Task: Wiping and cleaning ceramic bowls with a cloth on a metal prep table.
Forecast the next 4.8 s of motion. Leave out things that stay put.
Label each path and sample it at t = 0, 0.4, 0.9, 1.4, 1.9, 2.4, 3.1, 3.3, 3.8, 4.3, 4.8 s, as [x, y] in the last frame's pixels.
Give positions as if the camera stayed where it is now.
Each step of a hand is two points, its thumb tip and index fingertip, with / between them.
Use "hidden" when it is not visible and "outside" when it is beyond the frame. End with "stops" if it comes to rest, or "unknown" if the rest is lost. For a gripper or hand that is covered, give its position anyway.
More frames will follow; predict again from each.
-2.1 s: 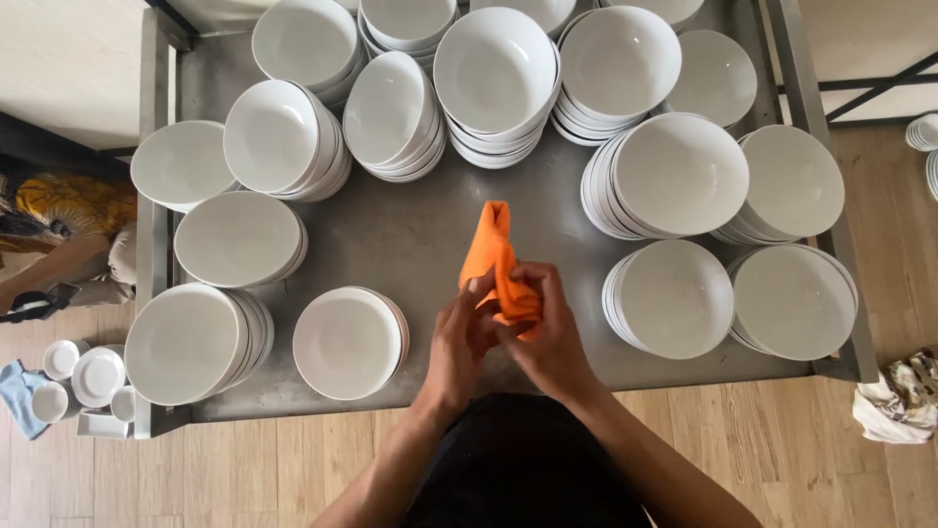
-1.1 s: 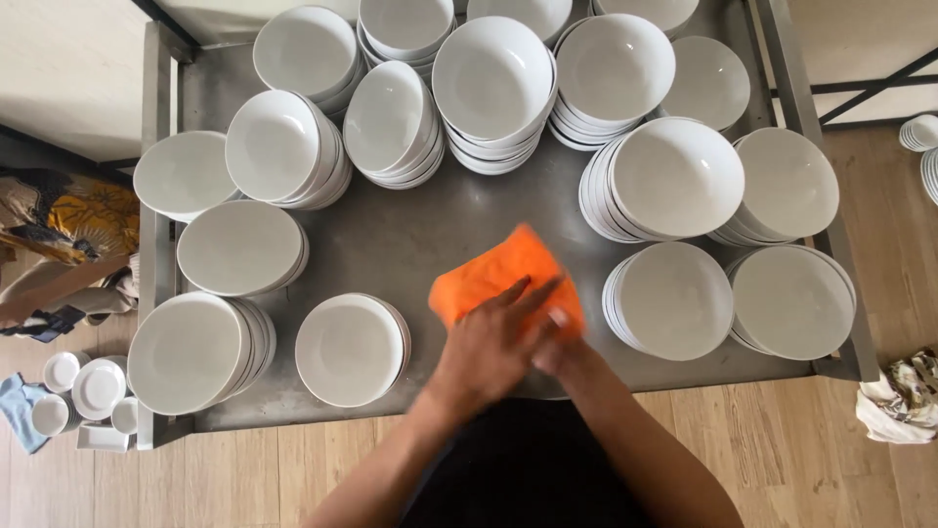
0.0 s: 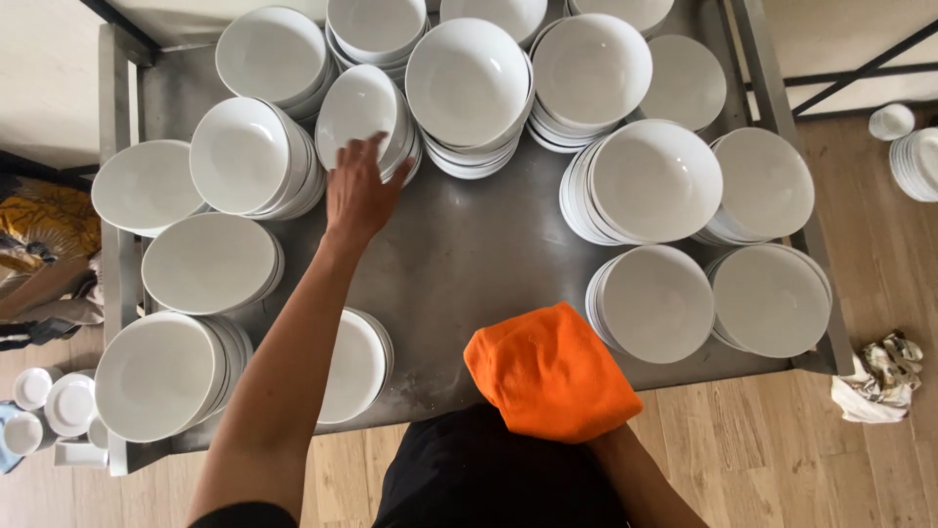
orange cloth: [550, 371] [550, 361] [543, 359] [536, 357] [538, 322] [560, 311] [545, 313] [552, 305] [579, 298] [518, 289] [480, 332]
white ceramic bowl: [359, 116] [363, 104] [330, 103] [315, 79] [392, 109] [488, 269] [463, 304] [468, 304] [461, 308] [463, 316] [482, 302]
left hand: [410, 160]/[385, 138] [367, 134]/[366, 135] [281, 112]/[294, 105] [250, 98]/[275, 86] [340, 157]/[359, 140] [473, 332]/[481, 331] [417, 277]/[455, 273] [415, 276]/[455, 274] [429, 267]/[474, 272] [433, 261]/[486, 276] [436, 291]/[462, 302]
right hand: [597, 269]/[568, 266] [607, 285]/[575, 281] [612, 289]/[573, 285] [598, 275]/[554, 272] [567, 235]/[493, 233] [553, 243]/[502, 240] [523, 271]/[526, 270] [541, 282]/[547, 309] [608, 267]/[589, 303] [464, 322]/[474, 304] [450, 359]/[478, 390]

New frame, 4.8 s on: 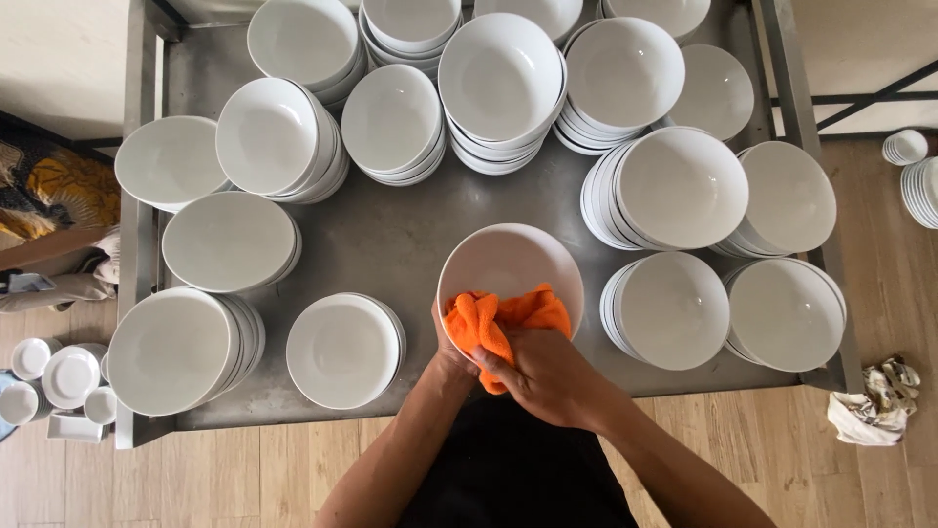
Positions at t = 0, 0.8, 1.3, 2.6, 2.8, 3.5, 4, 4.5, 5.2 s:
orange cloth: [501, 323] [520, 263] [473, 338] [522, 329] [506, 361] [503, 293] [509, 386] [507, 292] [527, 336]
white ceramic bowl: [510, 290] [535, 320] [534, 307] [528, 316] [525, 322] [534, 329] [529, 335] [520, 342] [519, 319]
left hand: [455, 281]/[480, 293] [477, 280]/[507, 291] [472, 276]/[508, 286] [472, 266]/[518, 281] [471, 269]/[514, 286] [470, 279]/[511, 294] [469, 279]/[515, 283] [465, 284]/[521, 275] [467, 286]/[486, 312]
right hand: [472, 347]/[496, 380] [491, 280]/[501, 253] [491, 365]/[470, 362] [531, 353]/[553, 355] [505, 360]/[528, 369] [505, 296]/[508, 299] [507, 380]/[513, 386] [514, 337]/[473, 311] [502, 372]/[525, 381]

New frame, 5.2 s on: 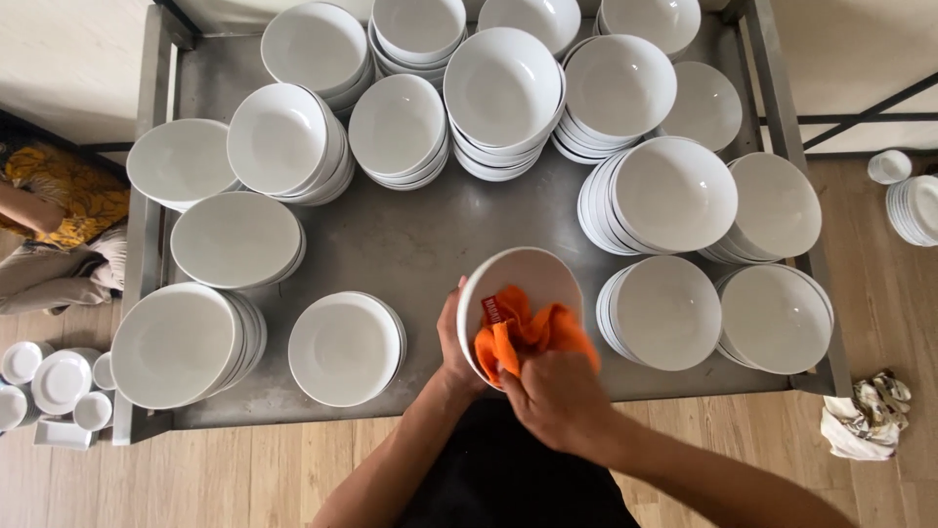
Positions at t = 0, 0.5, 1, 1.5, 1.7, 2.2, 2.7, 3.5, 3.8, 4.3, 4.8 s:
orange cloth: [528, 334] [507, 318] [471, 326] [508, 347] [536, 324] [518, 300] [517, 318] [488, 257] [528, 271] [496, 318] [573, 257]
white ceramic bowl: [520, 315] [514, 330] [517, 313] [500, 319] [509, 329] [515, 345] [500, 294] [508, 321] [508, 312] [507, 293] [502, 298]
left hand: [470, 284]/[489, 309] [456, 299]/[508, 283] [476, 307]/[500, 292] [449, 280]/[447, 314] [449, 279]/[448, 311] [453, 277]/[453, 303] [459, 285]/[460, 307] [479, 313]/[466, 319] [473, 290]/[472, 301] [454, 265]/[477, 283] [435, 257]/[491, 257]
right hand: [503, 368]/[525, 378] [527, 292]/[507, 287] [478, 370]/[475, 376] [534, 364]/[516, 372] [552, 337]/[543, 339] [534, 327]/[520, 313] [519, 369]/[507, 353] [512, 308]/[463, 307] [544, 320]/[521, 317] [498, 358]/[503, 363] [602, 241]/[612, 233]

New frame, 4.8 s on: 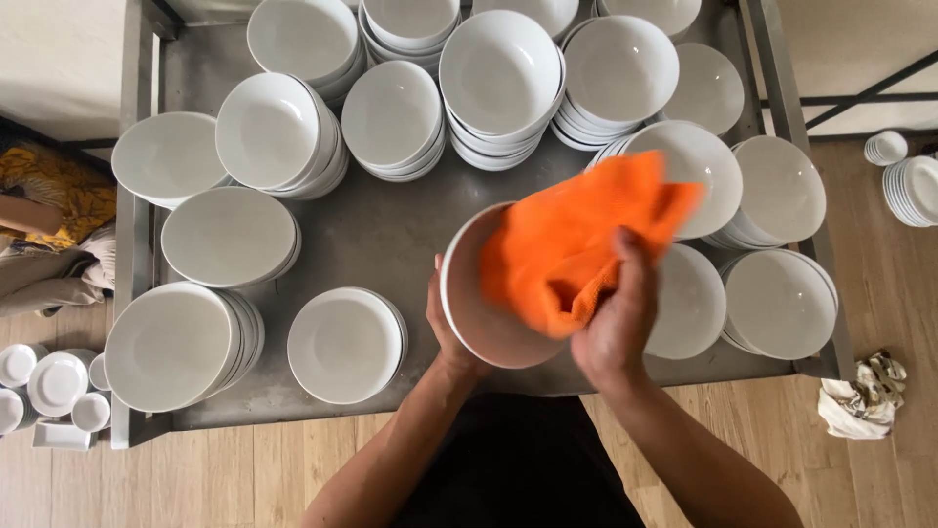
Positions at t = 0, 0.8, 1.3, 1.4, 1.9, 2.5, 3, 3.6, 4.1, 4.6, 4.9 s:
orange cloth: [579, 242] [491, 310] [526, 293] [522, 299] [518, 285] [587, 231] [581, 259] [527, 187] [485, 261] [497, 234] [540, 211]
white ceramic bowl: [506, 286] [523, 291] [509, 284] [512, 288] [484, 272] [513, 244] [504, 269] [497, 263] [508, 275] [519, 305] [490, 273]
left hand: [435, 246]/[493, 244] [470, 251]/[506, 269] [446, 233]/[496, 243] [451, 240]/[497, 246] [448, 250]/[472, 247] [415, 249]/[445, 234] [424, 238]/[482, 234] [511, 302]/[495, 249] [530, 309]/[516, 254] [522, 319]/[517, 264] [461, 260]/[462, 237]
right hand: [610, 224]/[619, 216] [486, 332]/[501, 351] [519, 343]/[551, 356] [513, 349]/[548, 363] [506, 267]/[495, 282] [560, 234]/[567, 224] [575, 211]/[560, 210] [536, 219]/[525, 202] [473, 330]/[443, 298] [512, 245]/[490, 245] [564, 228]/[542, 239]

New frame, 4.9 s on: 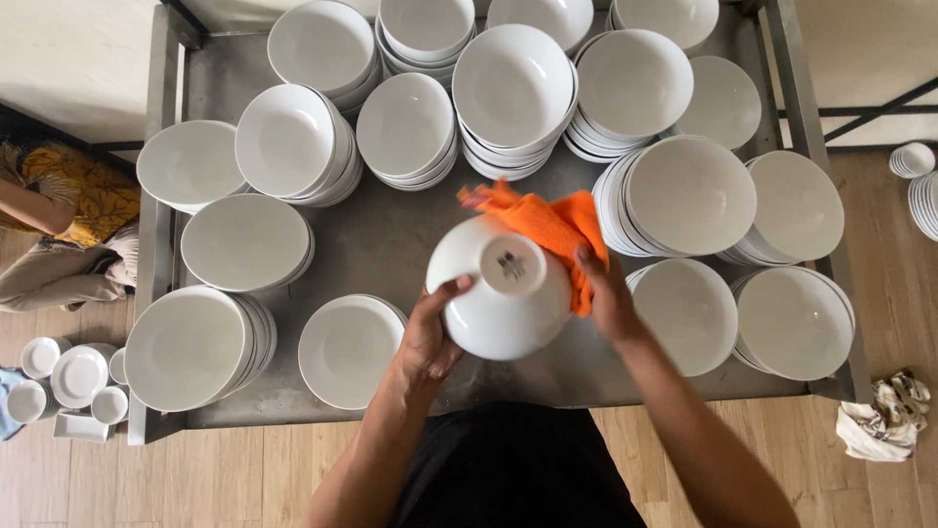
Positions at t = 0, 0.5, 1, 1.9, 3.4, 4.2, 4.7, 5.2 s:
orange cloth: [550, 227] [535, 265] [541, 263] [578, 228] [525, 228] [507, 262] [576, 247] [603, 309]
white ceramic bowl: [498, 287] [498, 264] [500, 257] [519, 295] [501, 294] [517, 292] [506, 298] [523, 281]
left hand: [470, 275]/[472, 251] [462, 235]/[498, 233] [483, 265]/[491, 251] [511, 319]/[513, 284] [428, 273]/[443, 304] [446, 280]/[474, 327] [426, 267]/[444, 302] [447, 268]/[467, 291]
right hand: [573, 246]/[552, 255] [500, 346]/[511, 283] [532, 312]/[545, 260] [602, 247]/[577, 249] [522, 271]/[519, 220] [489, 295]/[480, 258] [584, 240]/[562, 249] [617, 299]/[602, 304]

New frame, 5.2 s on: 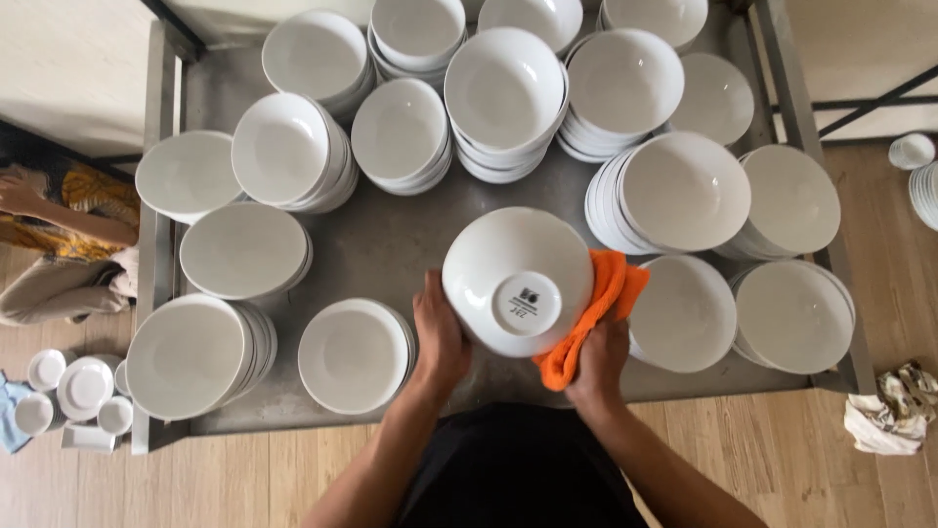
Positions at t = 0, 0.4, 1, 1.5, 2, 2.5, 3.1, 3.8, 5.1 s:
orange cloth: [598, 308] [580, 272] [554, 294] [554, 308] [522, 316] [474, 321] [531, 369] [475, 309] [500, 326]
white ceramic bowl: [517, 282] [519, 323] [507, 339] [493, 296] [484, 288] [497, 292] [494, 306] [513, 325] [501, 328]
left hand: [441, 271]/[462, 293] [454, 265]/[473, 309] [476, 235]/[495, 261] [434, 262]/[498, 259] [420, 269]/[430, 245] [432, 302]/[421, 247] [421, 278]/[452, 268] [427, 278]/[483, 305] [437, 276]/[485, 282]
right hand: [612, 297]/[597, 303] [579, 255]/[557, 284] [546, 270]/[553, 305] [552, 332]/[553, 316] [517, 328]/[528, 350] [442, 341]/[467, 284] [580, 364]/[532, 345] [482, 328]/[455, 303] [518, 334]/[529, 330]

